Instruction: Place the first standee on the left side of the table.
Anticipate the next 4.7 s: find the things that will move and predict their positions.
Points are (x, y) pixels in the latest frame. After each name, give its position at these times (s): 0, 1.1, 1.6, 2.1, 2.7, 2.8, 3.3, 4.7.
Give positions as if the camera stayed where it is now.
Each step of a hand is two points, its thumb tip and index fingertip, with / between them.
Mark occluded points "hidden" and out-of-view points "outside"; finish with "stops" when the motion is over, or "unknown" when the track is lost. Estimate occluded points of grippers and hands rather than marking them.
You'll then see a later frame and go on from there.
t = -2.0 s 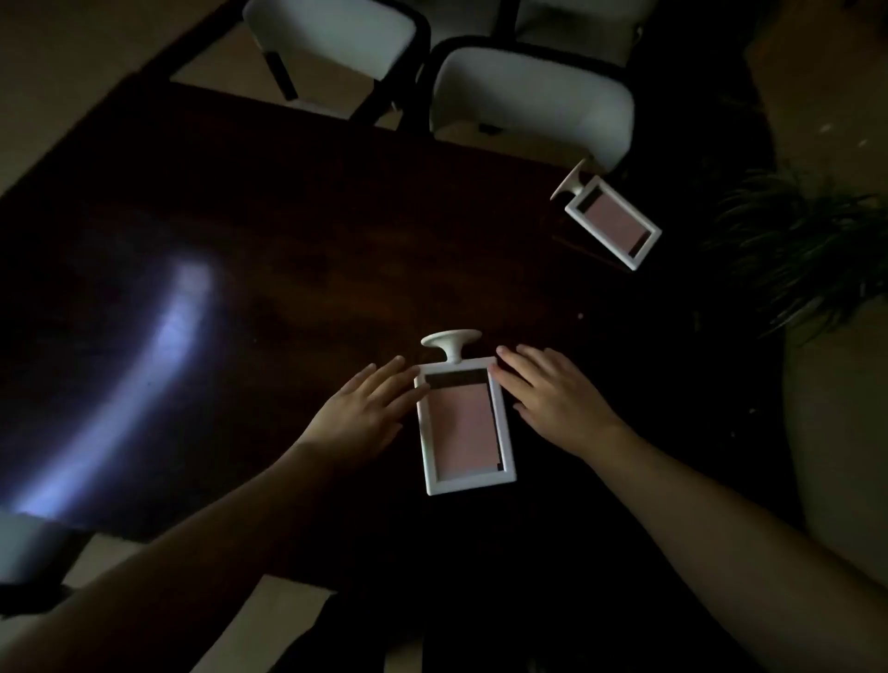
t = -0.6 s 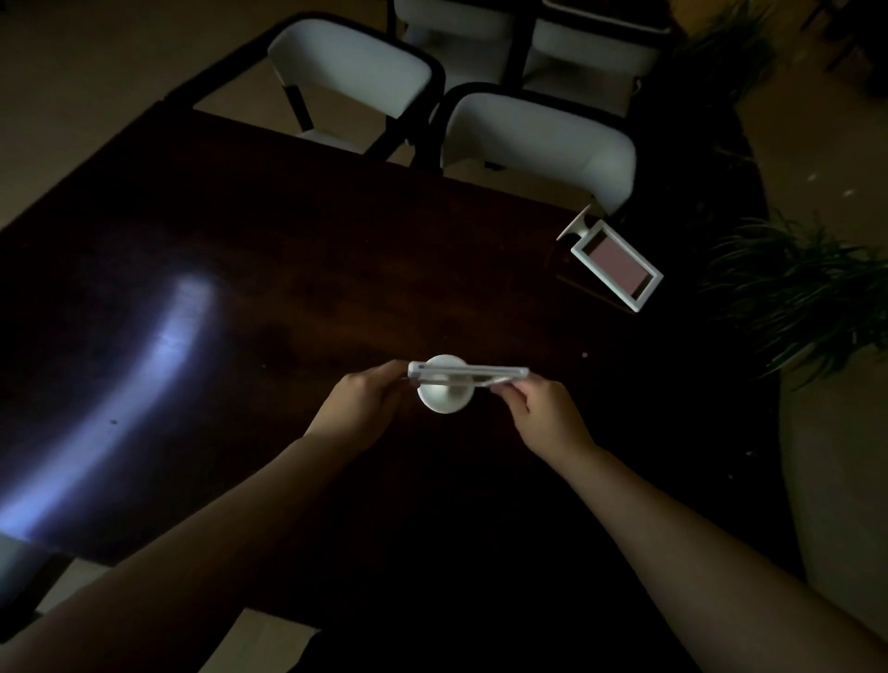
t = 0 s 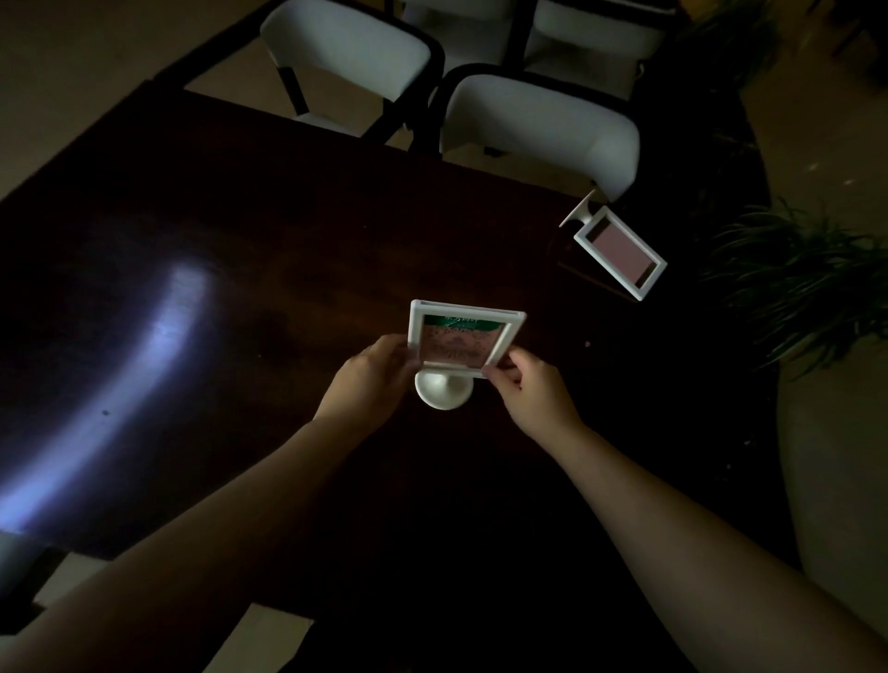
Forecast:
white standee with pink card and green header: (459, 346) (453, 348) (431, 341) (391, 328) (315, 305) (304, 302) (253, 274) (136, 210)
left hand: (417, 361)/(412, 345) (449, 438)/(434, 386) (435, 437)/(425, 386) (369, 422)/(360, 373) (244, 391)/(245, 341) (226, 384)/(228, 333) (142, 343)/(146, 295) (60, 281)/(54, 238)
right hand: (486, 367)/(489, 359) (464, 430)/(466, 386) (452, 428)/(452, 388) (386, 413)/(387, 373) (269, 379)/(274, 340) (252, 371)/(258, 333) (171, 332)/(180, 297) (97, 267)/(91, 241)

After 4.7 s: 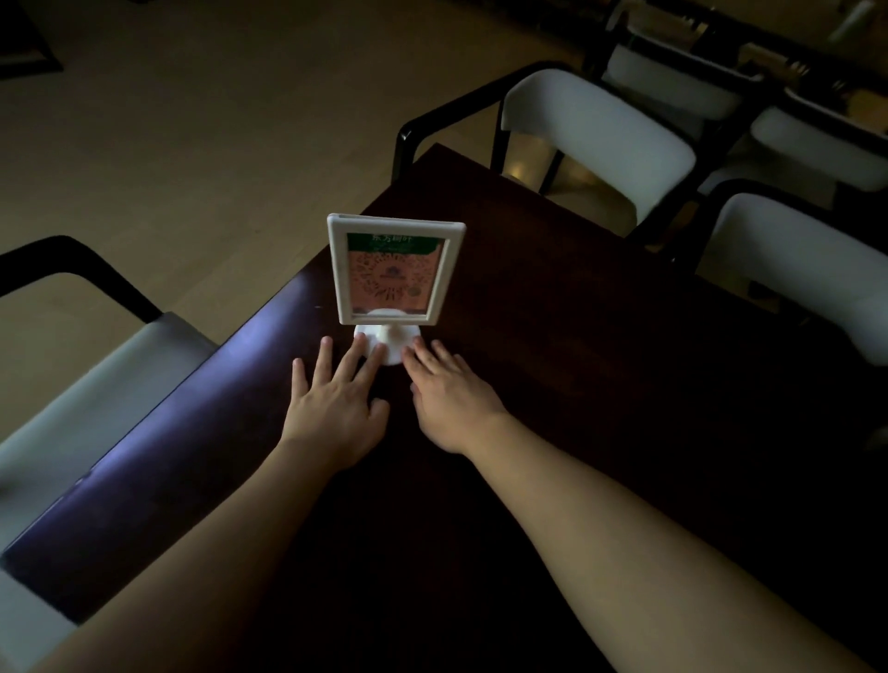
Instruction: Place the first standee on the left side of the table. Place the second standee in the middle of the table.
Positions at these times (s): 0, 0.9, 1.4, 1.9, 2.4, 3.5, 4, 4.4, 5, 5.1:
white standee with pink card and green header: (393, 279) (363, 289) stops
left hand: (379, 396)/(377, 338) (533, 469)/(521, 384) (884, 589)/(870, 493) outside outside outside outside (861, 547)/(879, 533) (834, 554)/(784, 483) (839, 581)/(786, 500)
right hand: (414, 382)/(404, 344) (576, 505)/(595, 430) outside outside outside outside outside outside outside outside

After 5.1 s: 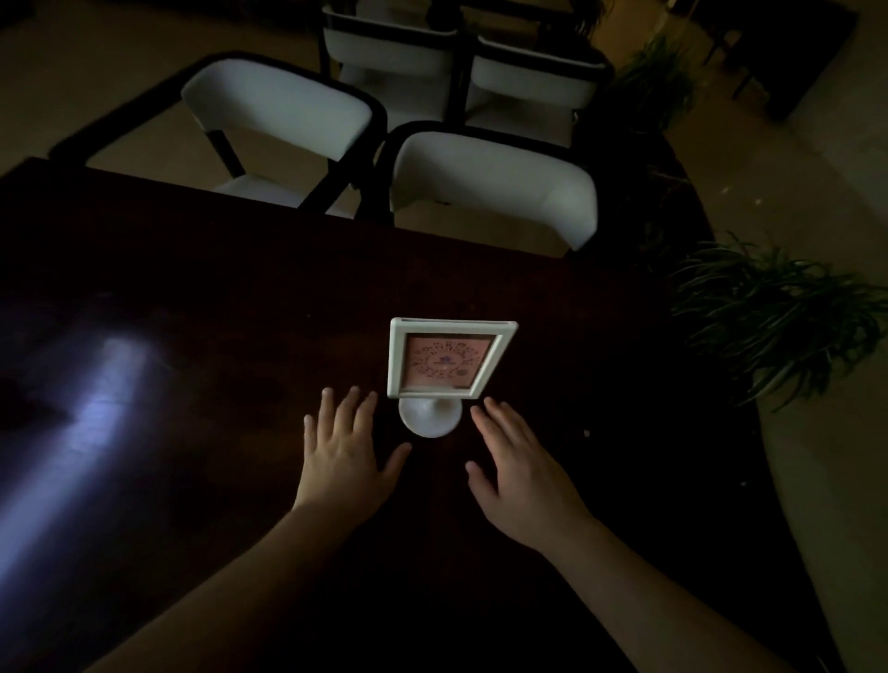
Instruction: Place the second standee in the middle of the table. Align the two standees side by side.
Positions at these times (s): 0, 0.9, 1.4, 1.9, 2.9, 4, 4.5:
white standee with plain pink card: (445, 364) (444, 362) (389, 369) (272, 368) (102, 342) (4, 327) outside
left hand: (407, 445)/(368, 392) (430, 465)/(421, 408) (381, 480)/(372, 420) (252, 486)/(246, 422) (83, 469)/(79, 403) outside outside
right hand: (465, 462)/(478, 402) (445, 466)/(448, 407) (391, 478)/(398, 414) (263, 484)/(281, 417) (109, 462)/(121, 397) (10, 450)/(20, 380) outside

